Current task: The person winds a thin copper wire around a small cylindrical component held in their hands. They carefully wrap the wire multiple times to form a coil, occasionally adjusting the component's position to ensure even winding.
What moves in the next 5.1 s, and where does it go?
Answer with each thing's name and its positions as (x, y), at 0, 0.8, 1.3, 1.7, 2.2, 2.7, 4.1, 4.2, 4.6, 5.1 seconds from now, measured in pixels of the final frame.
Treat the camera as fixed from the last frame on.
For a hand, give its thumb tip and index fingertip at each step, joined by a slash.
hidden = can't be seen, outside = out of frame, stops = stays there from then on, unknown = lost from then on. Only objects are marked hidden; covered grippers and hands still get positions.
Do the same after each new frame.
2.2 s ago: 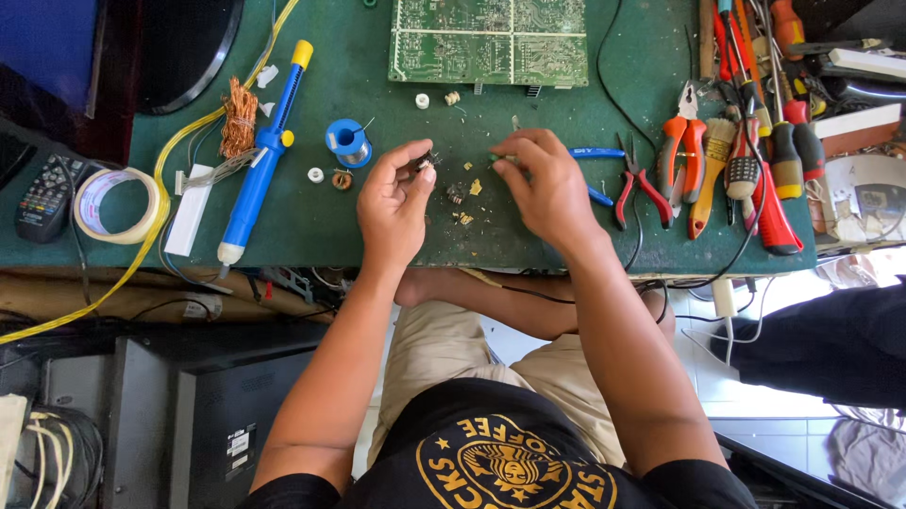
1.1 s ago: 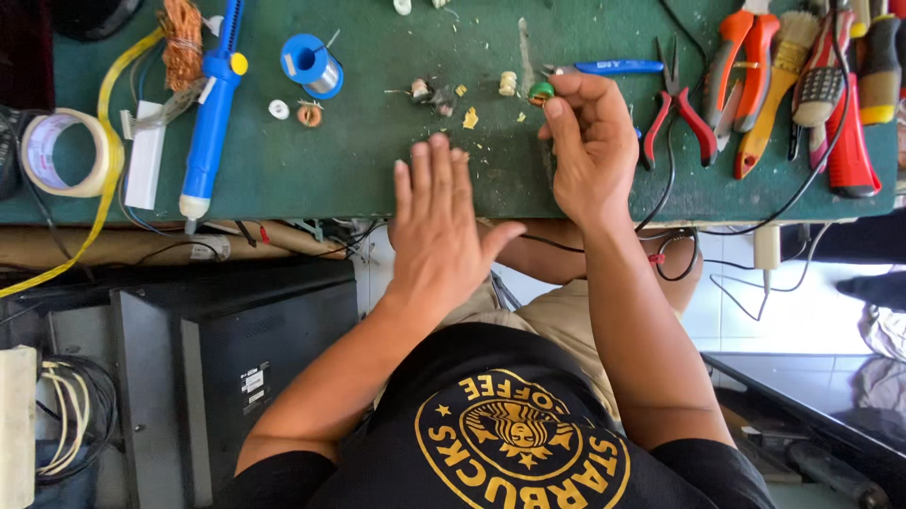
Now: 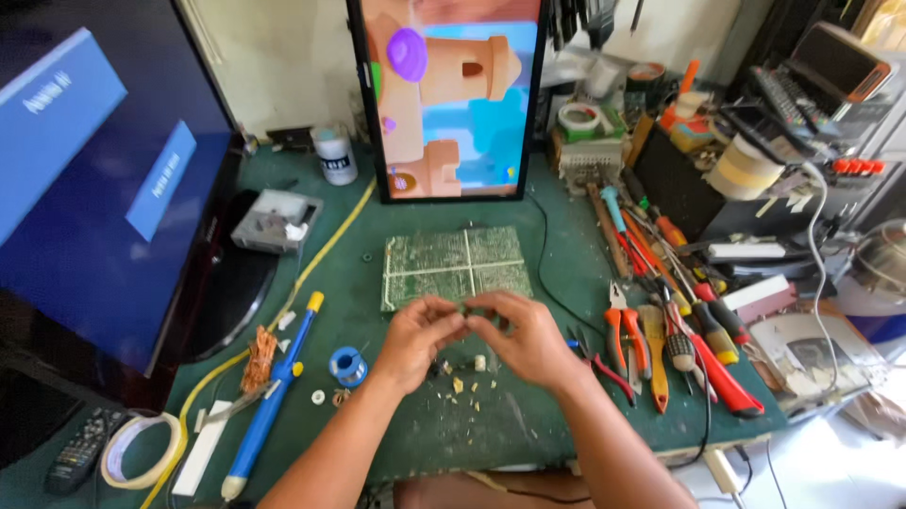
left hand: (460, 319)/(456, 305) (457, 333)/(453, 311) (452, 332)/(451, 311) (457, 335)/(452, 315) (454, 332)/(448, 317) (451, 330)/(448, 311) (459, 334)/(453, 312) stops

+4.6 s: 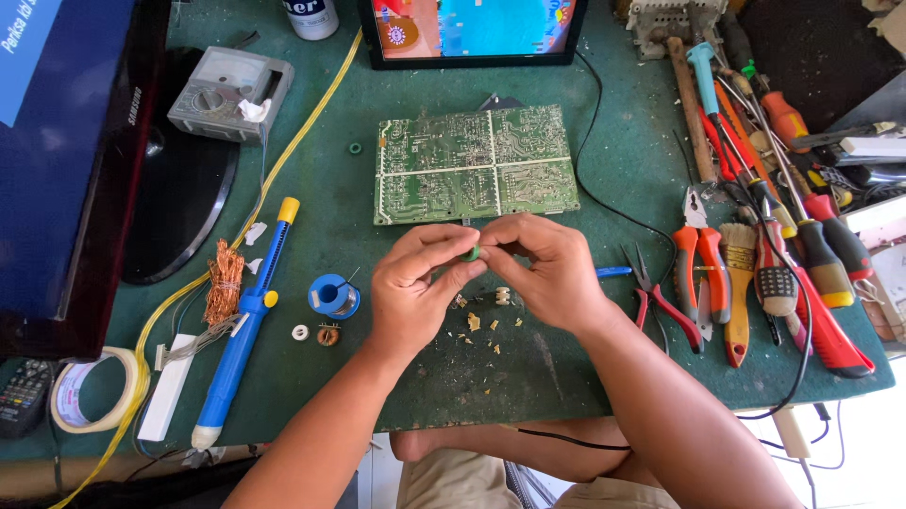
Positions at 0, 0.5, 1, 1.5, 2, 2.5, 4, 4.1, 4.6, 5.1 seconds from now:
left hand: (479, 263)/(472, 235) (478, 270)/(464, 235) (475, 257)/(451, 224) (473, 256)/(466, 231) (475, 262)/(471, 237) (456, 243)/(449, 222) (462, 242)/(445, 229) stops
right hand: (481, 247)/(483, 247) (478, 248)/(486, 230) (481, 254)/(479, 246) (488, 251)/(494, 254) (507, 262)/(511, 271) (496, 241)/(493, 220) (481, 254)/(496, 231) (483, 250)/(489, 225) (486, 247)/(488, 250) (484, 247)/(490, 255)

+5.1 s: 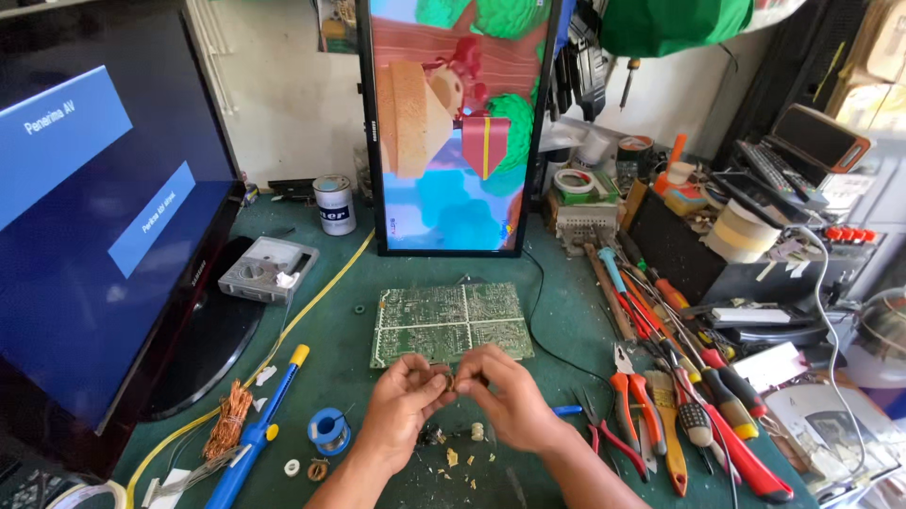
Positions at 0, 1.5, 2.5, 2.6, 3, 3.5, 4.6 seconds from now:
right hand: (461, 380)/(466, 388) (486, 345)/(488, 350) (466, 381)/(463, 381) (463, 384)/(463, 383) (465, 382)/(464, 374) (464, 386)/(463, 382) (470, 385)/(468, 385)

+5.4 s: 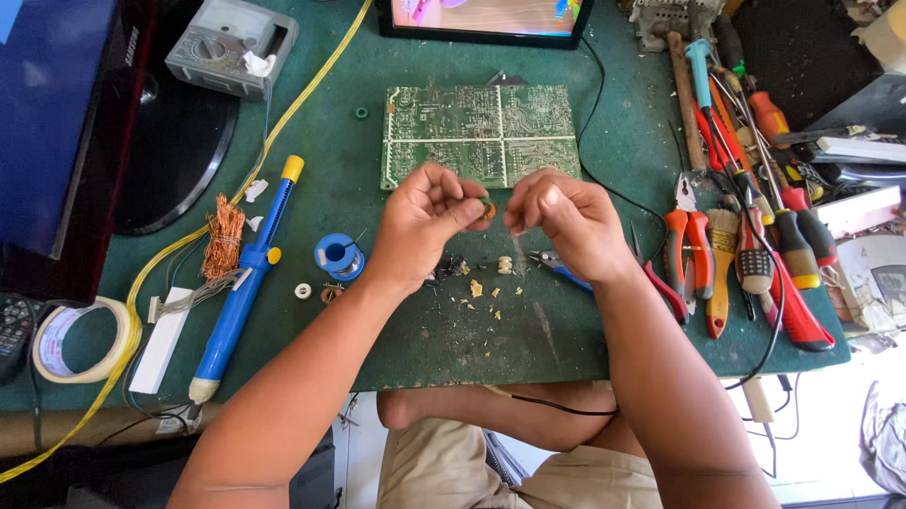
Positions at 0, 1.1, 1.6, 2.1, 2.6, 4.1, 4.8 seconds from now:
green toroid coil with copper wire: (487, 209) (487, 211) (491, 217) (493, 220) (482, 205) (460, 184) (468, 197)
left hand: (479, 202)/(458, 194) (478, 201)/(456, 190) (485, 207)/(463, 192) (488, 212)/(468, 199) (477, 200)/(453, 193) (450, 179)/(436, 177) (461, 193)/(447, 189)
right hand: (537, 196)/(525, 225) (504, 229)/(496, 203) (503, 230)/(502, 219) (506, 227)/(499, 217) (493, 215)/(492, 211) (513, 206)/(531, 201) (509, 215)/(510, 186)

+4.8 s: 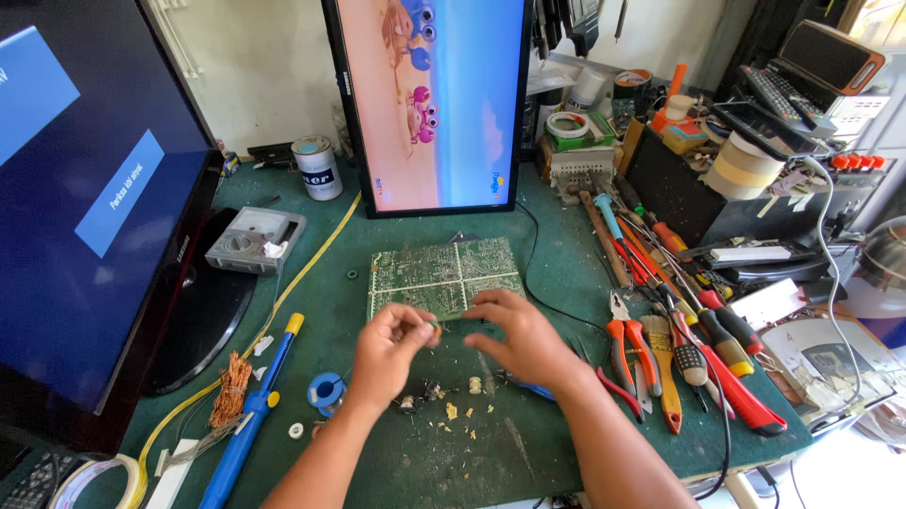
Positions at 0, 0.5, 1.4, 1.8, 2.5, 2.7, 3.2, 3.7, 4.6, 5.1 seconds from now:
green toroid coil with copper wire: (433, 329) (448, 341) (449, 343) (450, 338) (436, 330) (433, 328) (434, 339) (436, 332) (447, 344) (448, 345)
left hand: (427, 327)/(416, 325) (442, 335)/(428, 326) (445, 336)/(428, 328) (445, 336)/(431, 329) (426, 327)/(415, 322) (425, 325)/(415, 321) (428, 333)/(424, 334) (428, 326)/(419, 320) (442, 338)/(429, 330) (444, 338)/(430, 332)
right hand: (466, 340)/(465, 317) (460, 339)/(456, 341) (458, 344)/(458, 321) (463, 344)/(459, 323) (454, 354)/(458, 347) (448, 355)/(460, 349) (450, 355)/(453, 354) (478, 338)/(480, 306) (451, 344)/(447, 337) (457, 350)/(453, 339)

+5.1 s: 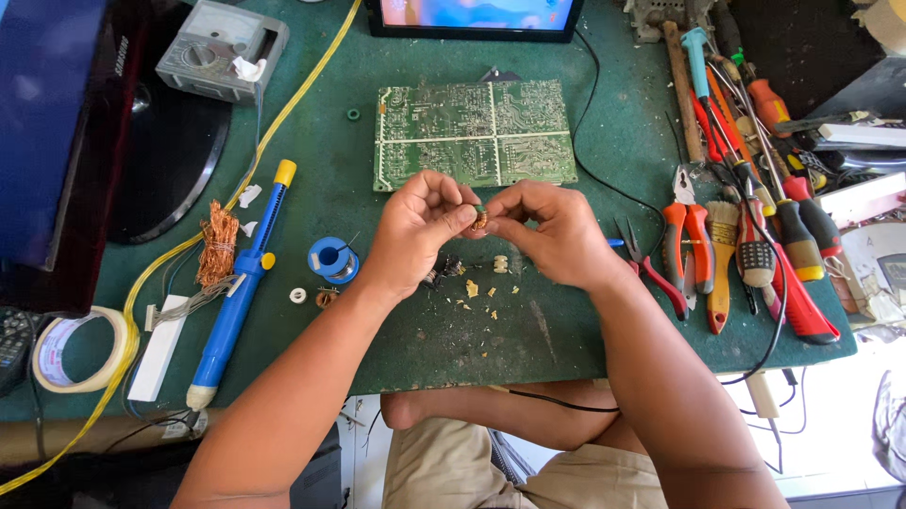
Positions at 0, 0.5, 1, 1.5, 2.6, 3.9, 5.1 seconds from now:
green toroid coil with copper wire: (478, 218) (475, 213) (470, 207) (458, 197) (492, 407) (511, 394) (488, 399)
left hand: (473, 208)/(456, 199) (466, 203)/(452, 198) (464, 200)/(455, 184) (451, 189)/(444, 177) (481, 406)/(471, 375) (500, 394)/(472, 390) (483, 402)/(470, 383)
right hand: (489, 226)/(486, 212) (488, 244)/(493, 236) (521, 240)/(521, 228) (510, 214)/(515, 191) (535, 430)/(535, 414) (524, 435)/(526, 425) (639, 334)/(623, 344)

